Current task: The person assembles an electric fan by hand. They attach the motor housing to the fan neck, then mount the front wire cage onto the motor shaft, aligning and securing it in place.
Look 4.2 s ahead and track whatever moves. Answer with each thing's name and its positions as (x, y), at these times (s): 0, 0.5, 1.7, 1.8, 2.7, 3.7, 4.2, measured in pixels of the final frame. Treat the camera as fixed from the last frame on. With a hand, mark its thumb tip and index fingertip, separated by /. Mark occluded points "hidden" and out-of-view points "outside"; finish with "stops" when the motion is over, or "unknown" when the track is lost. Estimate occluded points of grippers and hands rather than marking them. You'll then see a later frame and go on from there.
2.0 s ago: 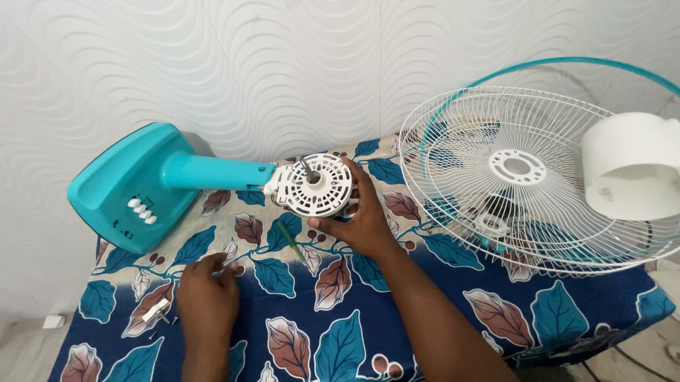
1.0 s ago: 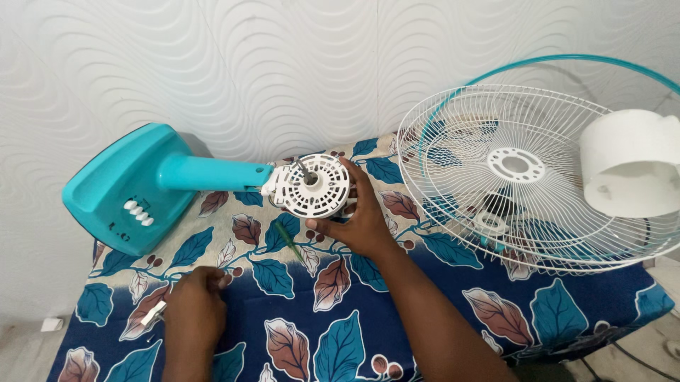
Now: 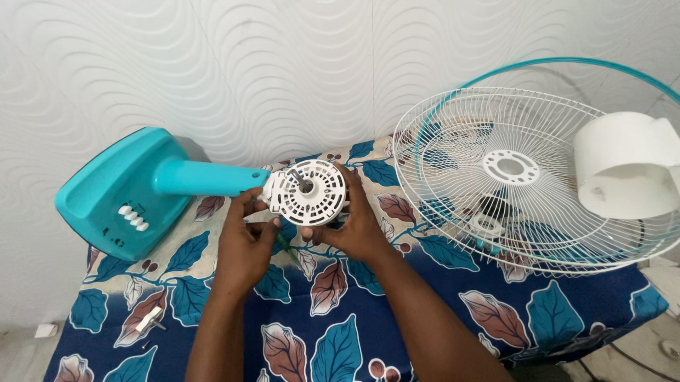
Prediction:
left hand: (277, 222)/(260, 192) (279, 224)/(264, 192) (264, 214)/(260, 202) (269, 208)/(269, 198) (286, 205)/(286, 189) (291, 205)/(285, 194) (257, 210)/(251, 199)

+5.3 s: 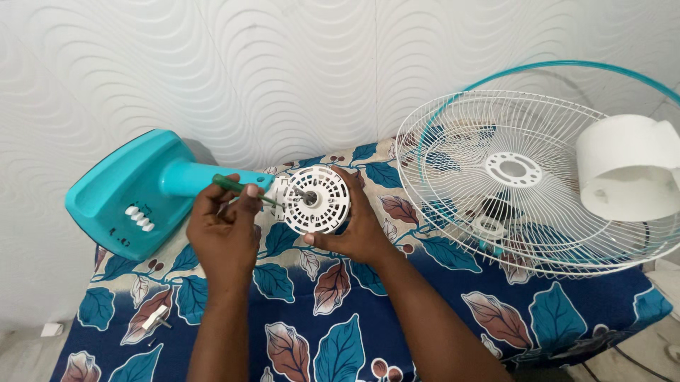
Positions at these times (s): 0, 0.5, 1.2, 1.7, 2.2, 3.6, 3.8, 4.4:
green screwdriver: (245, 191) (267, 187) (271, 185) (273, 184) (276, 186) (272, 184) (277, 183) (282, 182)
left hand: (251, 191)/(235, 178) (274, 188)/(263, 176) (281, 188)/(265, 178) (283, 185)/(264, 156) (272, 183)/(264, 159) (267, 178)/(254, 154) (272, 179)/(262, 154) (279, 178)/(271, 152)

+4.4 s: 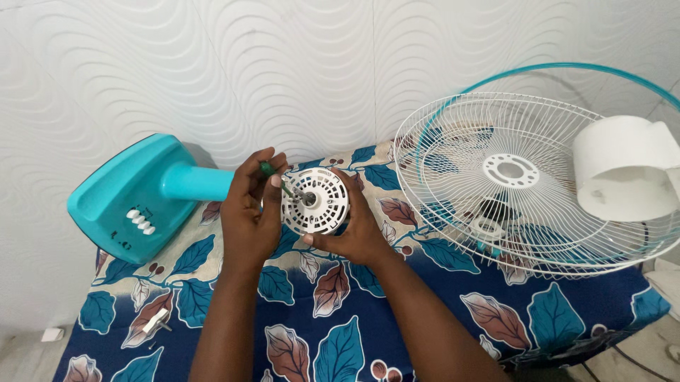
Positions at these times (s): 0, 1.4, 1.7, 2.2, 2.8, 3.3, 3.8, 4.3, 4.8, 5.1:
green screwdriver: (282, 184) (277, 182) (277, 185) (273, 185) (201, 227) (225, 230) (250, 233) (278, 237) (288, 223) (287, 221)
left hand: (279, 179)/(271, 154) (280, 176)/(268, 157) (271, 176)/(265, 152) (267, 174)/(256, 153) (215, 223)/(211, 211) (161, 330)/(138, 337) (170, 323)/(156, 331) (304, 229)/(303, 227) (318, 209)/(311, 213) (319, 208)/(307, 210)

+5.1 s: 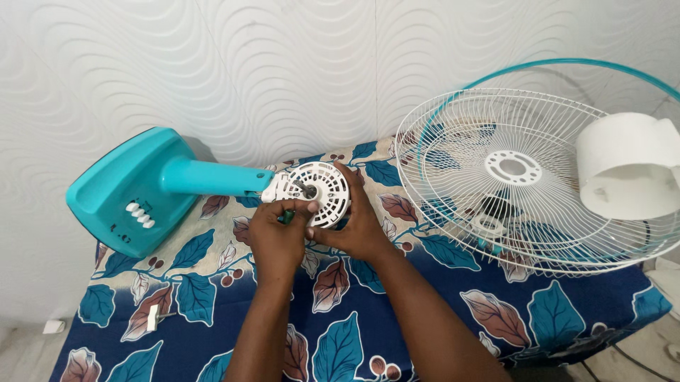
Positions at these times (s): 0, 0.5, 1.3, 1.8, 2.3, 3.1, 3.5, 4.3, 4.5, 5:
green screwdriver: (286, 218) (285, 217) (284, 218) (282, 218) (283, 219) (274, 208) (279, 203) stops
left hand: (318, 204)/(306, 206) (320, 209)/(312, 218) (309, 201)/(303, 208) (315, 210)/(303, 214) (307, 216)/(303, 208) (265, 201)/(251, 192) (278, 202)/(262, 191) (280, 196)/(262, 194) stops

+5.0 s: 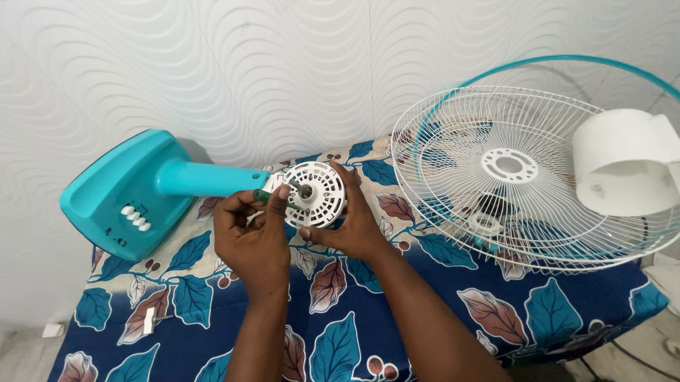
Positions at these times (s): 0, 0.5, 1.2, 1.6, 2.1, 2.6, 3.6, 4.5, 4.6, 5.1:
left hand: (281, 192)/(257, 195) (287, 188)/(267, 180) (284, 198)/(277, 185) (291, 200)/(277, 182) (299, 204)/(287, 187) (291, 200)/(283, 181) (293, 197)/(280, 186) (293, 201)/(286, 184) (293, 198)/(279, 185) (291, 197)/(278, 182)

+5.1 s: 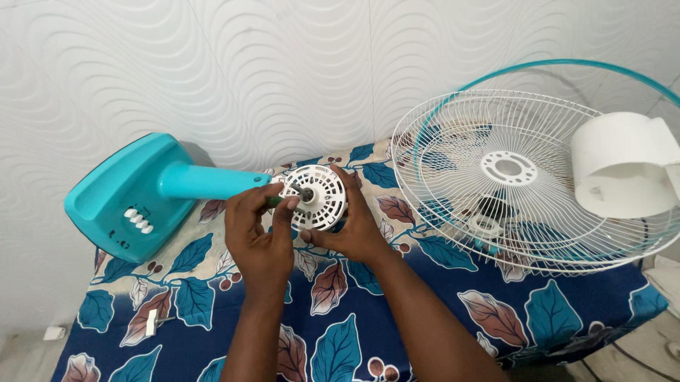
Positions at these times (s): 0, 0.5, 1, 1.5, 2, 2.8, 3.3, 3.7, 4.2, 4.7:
green screwdriver: (279, 203) (277, 200) (284, 197) (281, 197) (254, 226) (272, 255) (244, 237) (283, 245) stops
left hand: (291, 200)/(278, 185) (286, 198)/(273, 186) (291, 200)/(285, 178) (289, 199)/(281, 182) (222, 204)/(225, 186) (253, 213)/(262, 217) (254, 219)/(249, 214) (263, 206)/(255, 208) (267, 198)/(250, 198) (259, 195)/(269, 195)
right hand: (304, 237)/(332, 166) (304, 236)/(333, 166) (304, 238)/(334, 164) (303, 240)/(332, 166) (304, 236)/(333, 165) (304, 240)/(326, 176) (307, 244)/(331, 178) (317, 248)/(326, 192) (335, 221)/(333, 195) (465, 139)/(493, 128)

